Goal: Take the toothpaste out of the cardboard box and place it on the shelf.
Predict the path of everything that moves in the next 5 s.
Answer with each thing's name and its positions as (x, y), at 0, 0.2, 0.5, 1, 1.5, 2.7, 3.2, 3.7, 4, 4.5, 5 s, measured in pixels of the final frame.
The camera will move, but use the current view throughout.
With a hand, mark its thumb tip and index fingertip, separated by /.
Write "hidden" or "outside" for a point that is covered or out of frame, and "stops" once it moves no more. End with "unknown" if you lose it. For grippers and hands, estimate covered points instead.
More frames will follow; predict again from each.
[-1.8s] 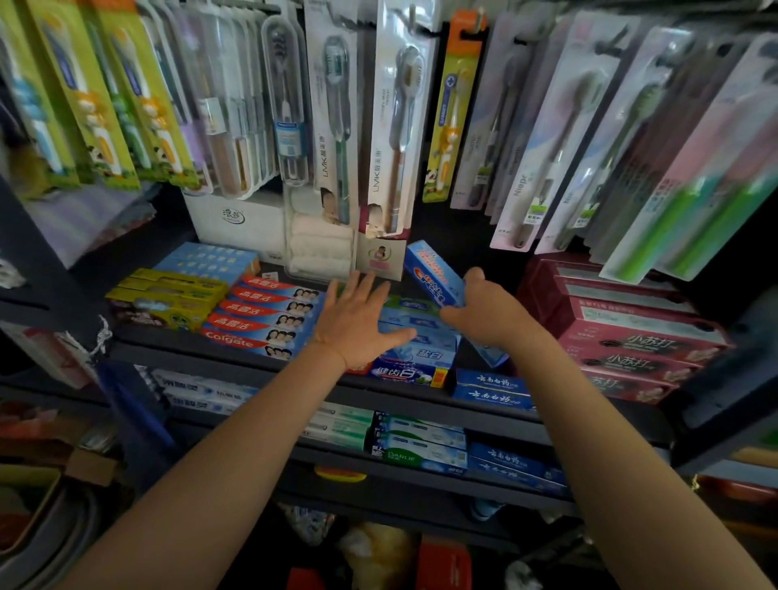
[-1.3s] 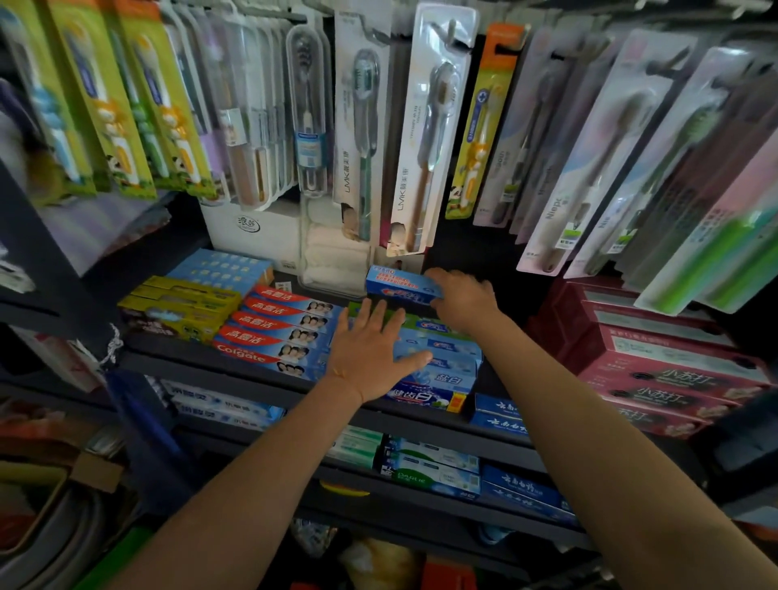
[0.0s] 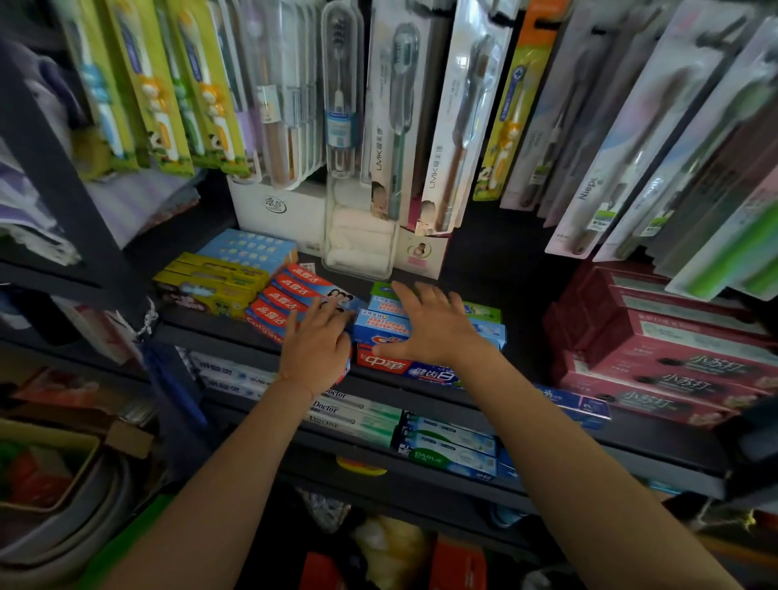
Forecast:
left hand: (344, 327)/(349, 307) (347, 322)/(355, 302) (354, 313)/(358, 293) (349, 305)/(357, 290) (455, 363)/(444, 382) outside outside outside outside outside outside
right hand: (376, 348)/(397, 281) (378, 342)/(395, 279) (393, 343)/(409, 281) (379, 342)/(395, 279) (487, 360)/(481, 364) outside outside outside outside outside outside

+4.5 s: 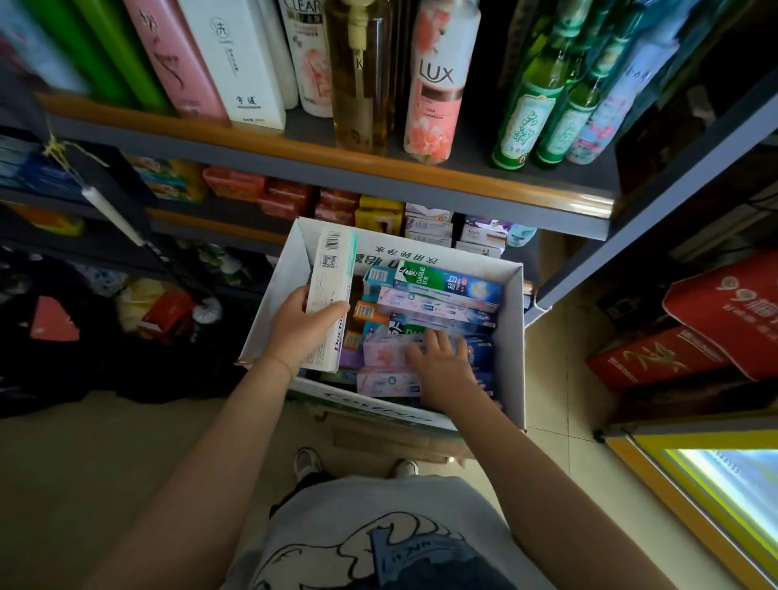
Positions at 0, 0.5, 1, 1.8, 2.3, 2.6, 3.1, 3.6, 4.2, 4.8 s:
white and green Doctor toothpaste box: (329, 299) (319, 302) (281, 294) outside outside outside outside outside outside outside
pink and blue Crest toothpaste box: (419, 384) (422, 324) (366, 255) outside outside outside outside outside outside outside
left hand: (344, 299)/(334, 291) (311, 271)/(351, 287) (275, 244)/(328, 269) outside outside outside outside outside outside outside
right hand: (418, 393)/(409, 349) (415, 311)/(433, 335) (365, 247)/(355, 245) outside outside outside outside outside outside outside

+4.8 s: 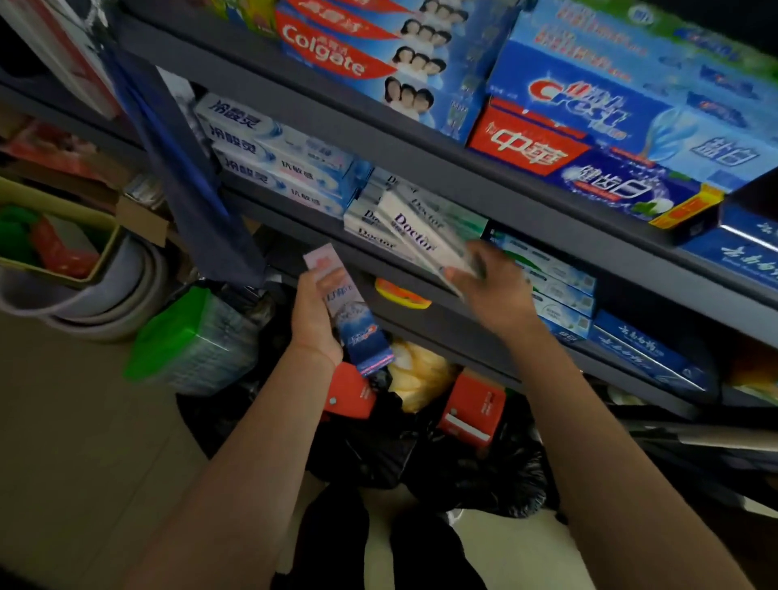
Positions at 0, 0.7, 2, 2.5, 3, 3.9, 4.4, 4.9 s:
white and green Doctor toothpaste box: (428, 241) (431, 182) (439, 190) stops
pink and blue Crest toothpaste box: (348, 309) (348, 313) (387, 301) (371, 349) (371, 290) (409, 217) (408, 233) (467, 258)
left hand: (337, 270)/(342, 278) (348, 299)/(352, 276) (389, 280)/(389, 263) (389, 300)/(411, 320) (364, 274)/(378, 270) (373, 246)/(394, 251) (396, 262)/(406, 261) (538, 385)/(553, 396)
right hand: (445, 267)/(460, 260) (450, 208)/(470, 194) (390, 306)/(400, 307) (409, 319)/(391, 273) (412, 290)/(410, 298) (428, 226)/(447, 196) (450, 254)/(449, 235) (617, 467)/(593, 463)

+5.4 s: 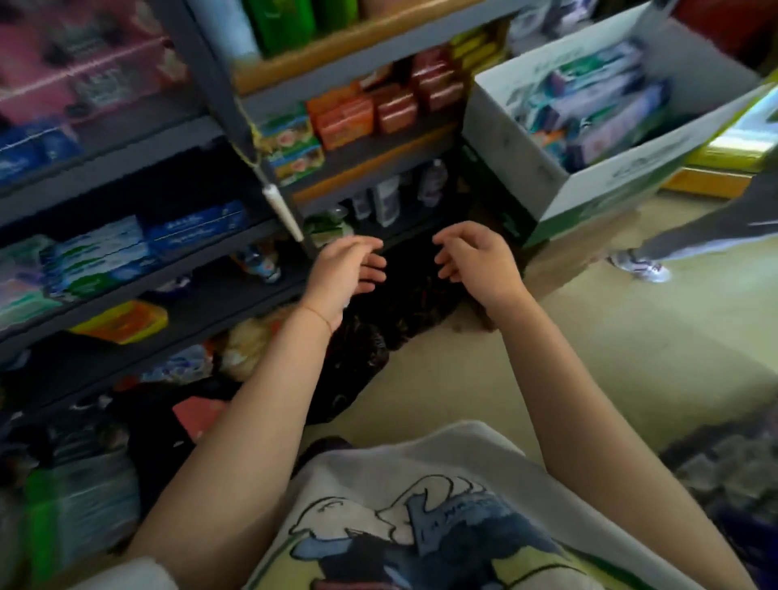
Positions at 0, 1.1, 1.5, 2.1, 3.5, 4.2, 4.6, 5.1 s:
pink and blue Crest toothpaste box: (614, 125) (614, 125) (638, 105) (635, 50) (607, 83) (649, 36) (571, 205) (320, 476)
pink and blue Crest toothpaste box: (590, 100) (590, 100) (590, 100) (590, 100) (595, 110) (623, 30) (482, 172) (299, 354)
left hand: (363, 245)/(381, 247) (517, 96)/(508, 85) (567, 110)/(566, 115) (626, 83)/(586, 79) (581, 77)/(573, 105) (594, 42)/(611, 48) (540, 185)/(512, 168) (304, 420)/(297, 391)
right hand: (450, 239)/(435, 242) (533, 128)/(531, 134) (584, 147)/(563, 142) outside/(617, 2) (575, 125)/(561, 108) outside (490, 54)/(475, 126) (211, 333)/(229, 379)

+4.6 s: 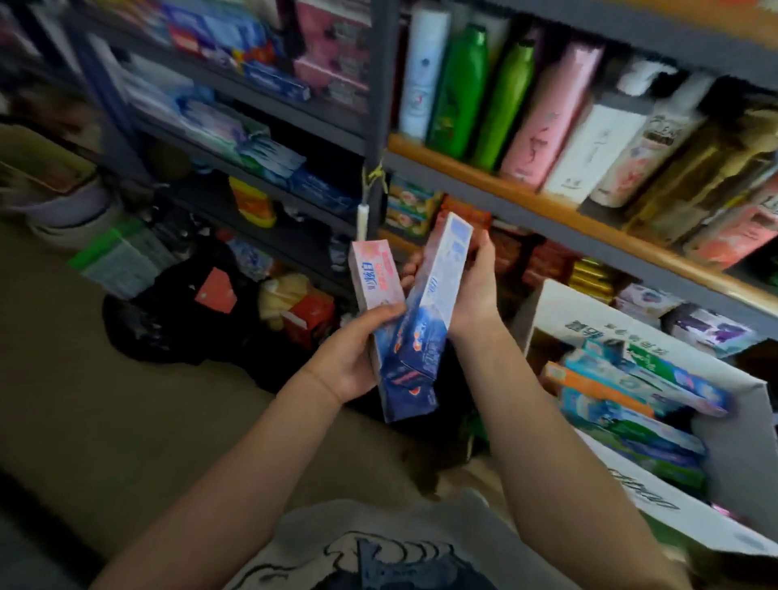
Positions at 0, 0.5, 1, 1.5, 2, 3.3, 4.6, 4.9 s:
pink and blue Crest toothpaste box: (389, 331) (102, 274) (42, 146) (85, 107) (144, 135) (170, 143) (195, 149) (196, 149)
pink and blue Crest toothpaste box: (432, 300) (227, 268) (129, 171) (156, 145) (190, 148) (204, 139) (232, 109) (223, 107)
left hand: (406, 313)/(420, 299) (160, 263)/(188, 262) (78, 153)/(99, 159) (121, 131)/(138, 134) (167, 141)/(169, 142) (154, 122)/(180, 118) (194, 130)/(204, 132) (193, 131)/(204, 135)
right hand: (478, 230)/(428, 255) (199, 196)/(190, 233) (89, 127)/(106, 157) (154, 106)/(163, 130) (194, 115)/(198, 131) (204, 147)/(225, 145) (242, 116)/(254, 115) (223, 112)/(244, 116)

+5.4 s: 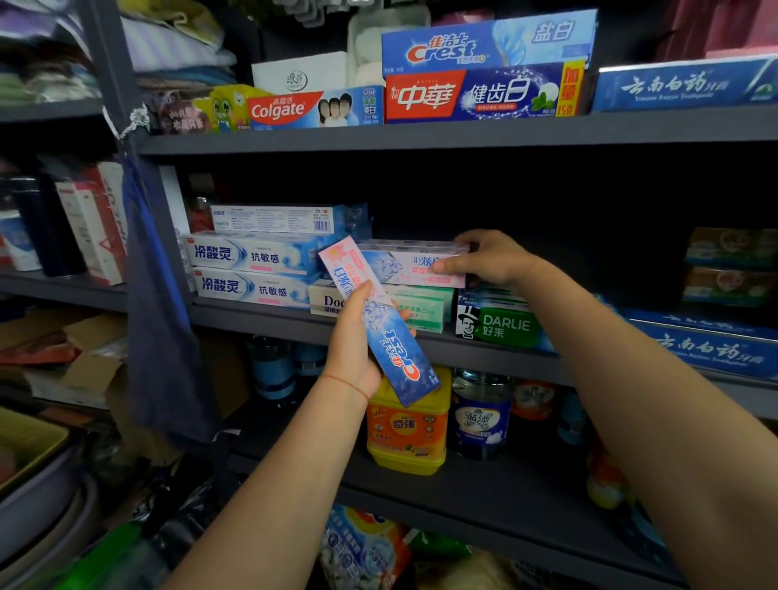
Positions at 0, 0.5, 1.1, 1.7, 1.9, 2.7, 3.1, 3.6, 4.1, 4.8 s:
pink and blue Crest toothpaste box: (378, 321) (380, 303) (396, 292) (390, 269) (387, 270) (382, 252) (382, 252) hidden hidden hidden
left hand: (374, 285)/(390, 291) (375, 277)/(387, 274) (416, 302)/(418, 262) (387, 317)/(383, 286) (386, 317)/(382, 286) (376, 235)/(381, 256) outside unknown
right hand: (432, 268)/(453, 242) (440, 235)/(472, 204) (434, 256)/(455, 203) (443, 265)/(463, 243) (444, 263)/(459, 246) (480, 240)/(470, 244) unknown

